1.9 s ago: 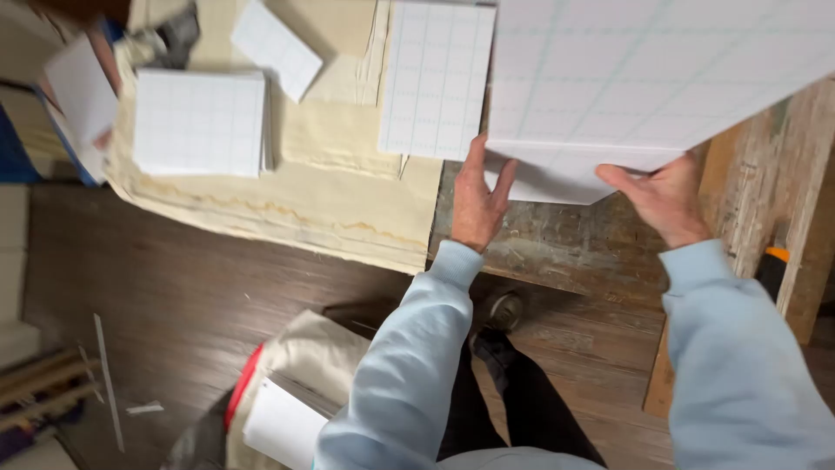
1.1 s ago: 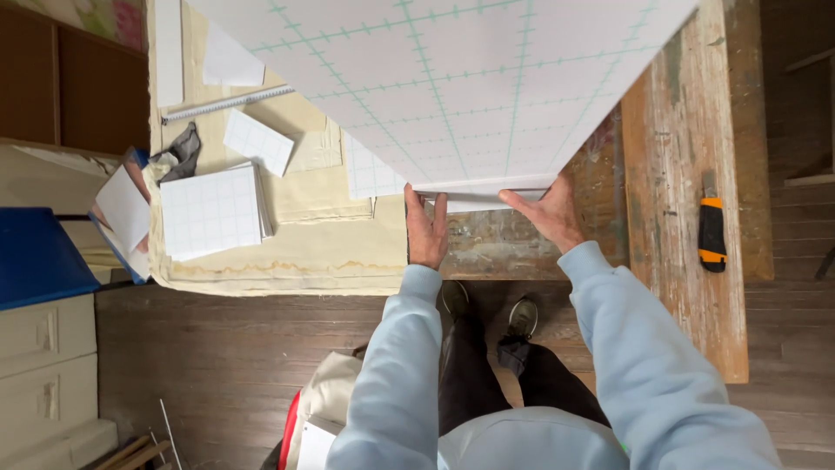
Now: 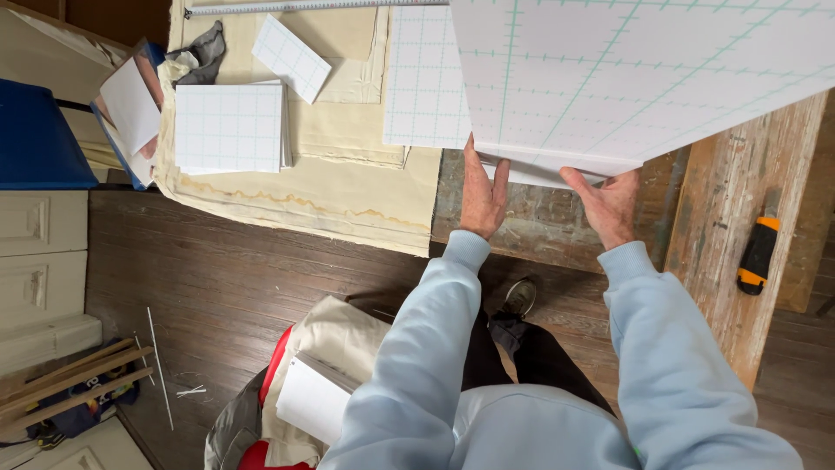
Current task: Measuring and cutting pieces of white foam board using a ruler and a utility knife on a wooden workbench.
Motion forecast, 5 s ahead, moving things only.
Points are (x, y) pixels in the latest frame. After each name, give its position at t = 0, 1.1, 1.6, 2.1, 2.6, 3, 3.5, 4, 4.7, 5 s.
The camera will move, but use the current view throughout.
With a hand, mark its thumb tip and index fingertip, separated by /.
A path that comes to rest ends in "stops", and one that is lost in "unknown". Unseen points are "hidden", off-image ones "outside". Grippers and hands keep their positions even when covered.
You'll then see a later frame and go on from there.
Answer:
long white gridded foam board: (607, 72) (598, 84) (589, 78) (613, 77) (564, 50) outside (460, 32) (437, 44) (604, 69) (591, 82)
small white gridded foam board piece: (541, 170) (547, 167) (546, 168) (556, 161) (565, 152) (570, 156) (589, 151) (590, 147) (556, 152) (546, 152)
black pencil with red topper: hidden hidden hidden hidden hidden (661, 85) (661, 85) (644, 76) (538, 192) (502, 169)
left hand: (505, 162)/(473, 128) (505, 163)/(489, 135) (505, 165)/(489, 140) (524, 168)/(509, 129) (535, 152)/(534, 127) (534, 152)/(532, 121) (537, 141)/(537, 113) (540, 141)/(540, 114) (515, 144)/(515, 125) (511, 148)/(513, 127)
right hand: (564, 171)/(581, 151) (571, 173)/(588, 157) (571, 175)/(591, 153) (578, 172)/(600, 151) (590, 166)/(623, 136) (607, 158)/(635, 129) (701, 99)/(702, 81) (669, 81)/(666, 66) (538, 195)/(549, 185) (504, 175)/(508, 168)

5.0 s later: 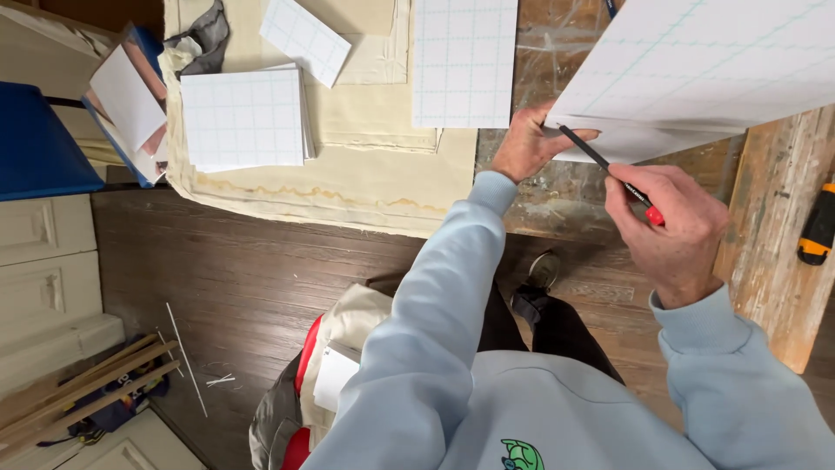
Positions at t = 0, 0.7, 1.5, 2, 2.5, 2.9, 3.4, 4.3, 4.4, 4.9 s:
long white gridded foam board: (691, 59) (686, 74) (689, 80) (697, 81) (699, 79) (675, 79) (660, 87) (662, 95) stops
black pencil with red topper: (611, 171) (584, 163) (588, 157) (622, 157) (725, 170) outside (817, 219) (663, 177) (659, 175) (653, 168)
left hand: (591, 139)/(592, 115) (588, 144)/(589, 113) (586, 143)/(586, 115) (589, 138)/(590, 114) (600, 142)/(600, 124) (602, 143)/(603, 126) (596, 142)/(595, 127) (587, 147)/(586, 130) stops
right hand: (614, 179)/(622, 170) (587, 173)/(588, 162) (593, 169)/(598, 164) (630, 170)/(634, 167) (732, 188)/(741, 182) outside (828, 241)/outside (663, 183)/(676, 172) (658, 180)/(670, 171) (653, 173)/(665, 161)

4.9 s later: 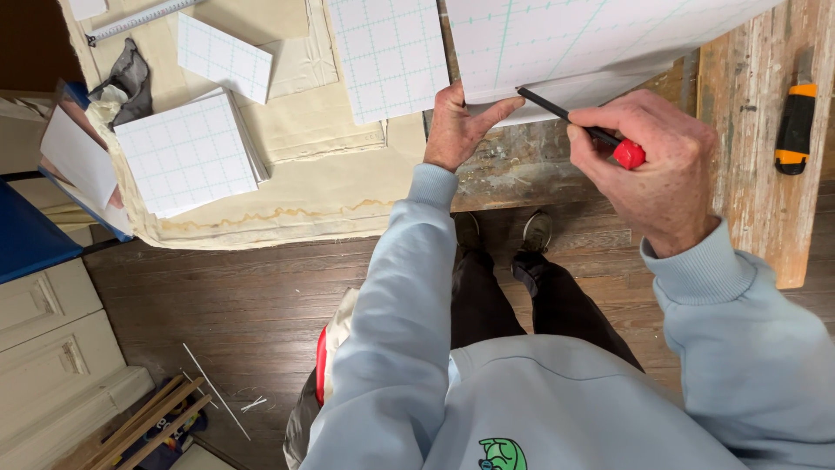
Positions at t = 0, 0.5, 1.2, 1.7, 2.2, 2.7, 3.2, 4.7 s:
long white gridded foam board: (581, 35) (589, 34) (573, 38) (550, 36) (533, 34) (512, 31) (505, 28) (506, 12)
small white gridded foam board piece: (574, 93) (574, 93) (559, 104) (562, 106) (558, 107) (553, 109) (553, 107) (565, 188)
black pencil with red topper: (574, 120) (587, 116) (630, 120) (690, 123) (723, 125) (723, 124) (747, 122) (777, 71)
left hand: (517, 106)/(512, 90) (517, 106)/(512, 90) (517, 110)/(516, 96) (520, 114)/(517, 101) (521, 115)/(517, 99) (518, 113)/(514, 96) (518, 113)/(514, 94) (492, 169)/(483, 137)
right hand: (575, 125)/(583, 111) (589, 121)/(598, 116) (636, 124)/(642, 117) (698, 126)/(706, 120) (732, 131)/(737, 122) (731, 129)/(736, 121) (762, 132)/(765, 119) (650, 94)/(666, 50)

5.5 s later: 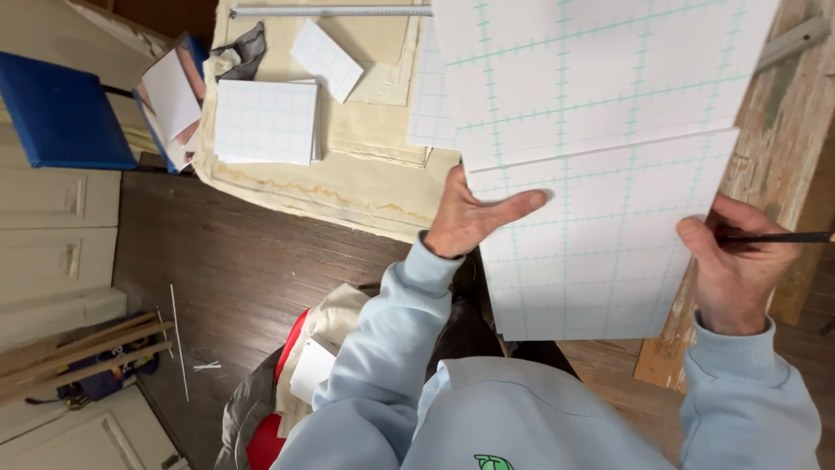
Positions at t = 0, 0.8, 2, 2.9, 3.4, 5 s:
long white gridded foam board: (600, 65) (183, 132) (176, 116) (585, 113) (655, 232) outside
small white gridded foam board piece: (594, 248) (476, 237) (485, 48) stops
black pencil with red topper: (776, 238) (584, 187) (561, 144) (576, 100) (584, 75) (584, 75)
orange and black utility knife: (821, 251) (821, 251) (821, 251) (821, 251) outside hidden
long metal ruler: (796, 42) (796, 42) (796, 42) (796, 42) (796, 42) (811, 89)
left hand: (539, 201)/(541, 176) (202, 248)/(224, 269) (196, 227)/(210, 243) (569, 234)/(562, 234) (652, 314)/(657, 305) (729, 110)/(741, 76)
right hand: (682, 227)/(697, 206) (540, 196)/(539, 191) (553, 144)/(557, 139) (834, 305)/outside outside unknown

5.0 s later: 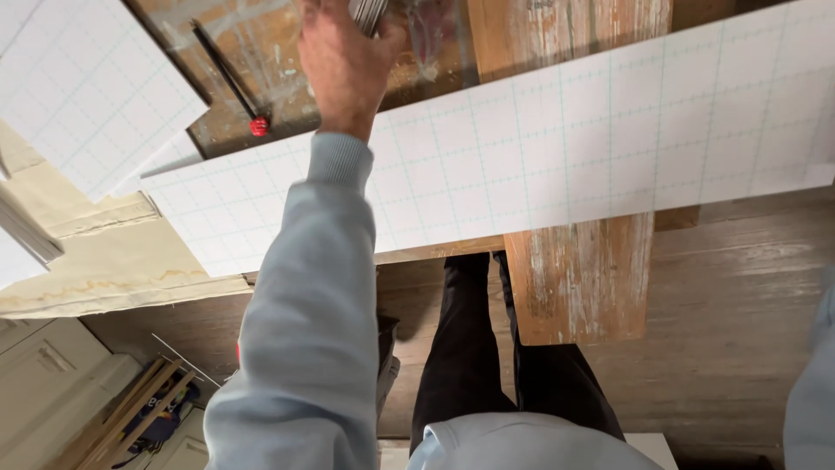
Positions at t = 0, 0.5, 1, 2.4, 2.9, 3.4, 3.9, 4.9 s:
orange and black utility knife: hidden hidden (568, 257) (563, 261) (572, 269) (554, 286) stops
long metal ruler: (369, 13) (482, 104) (494, 107) (496, 110) (503, 117) (515, 130) (515, 134) (506, 122)
left hand: (383, 22)/outside (504, 205)/(457, 154) (515, 206)/(476, 167) (529, 186)/(501, 78) (527, 199)/(497, 72) (522, 199)/(499, 77) stops

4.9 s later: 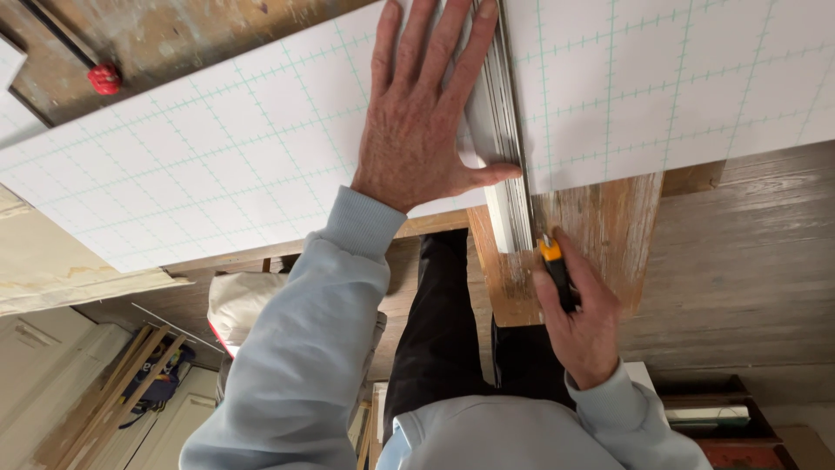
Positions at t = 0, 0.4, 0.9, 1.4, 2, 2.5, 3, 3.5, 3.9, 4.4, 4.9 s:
orange and black utility knife: (557, 270) (546, 147) (522, 114) (520, 110) (549, 214) (546, 282) (543, 280) (544, 280) (543, 279) (554, 268) (522, 128)
long metal ruler: (496, 98) (488, 68) (467, 15) outside (467, 7) (490, 77) (489, 91) (489, 97) (487, 96) (487, 92) (466, 42)
left hand: (517, 182)/(485, 18) (527, 187)/(481, 17) (515, 183)/(477, 22) (516, 174)/(481, 22) (509, 187)/(476, 32) (521, 198)/(480, 33) (514, 199)/(480, 32) (508, 197)/(482, 35) (509, 199)/(481, 35) (512, 196)/(479, 34) (512, 198)/(470, 36)
right hand: (540, 273)/(561, 231) (531, 149)/(554, 92) (505, 117)/(529, 62) (505, 111)/(530, 56) (538, 216)/(550, 169) (534, 282)/(550, 246) (531, 281)/(546, 242) (531, 282)/(546, 242) (530, 280)/(547, 242) (539, 267)/(557, 225) (506, 128)/(528, 67)

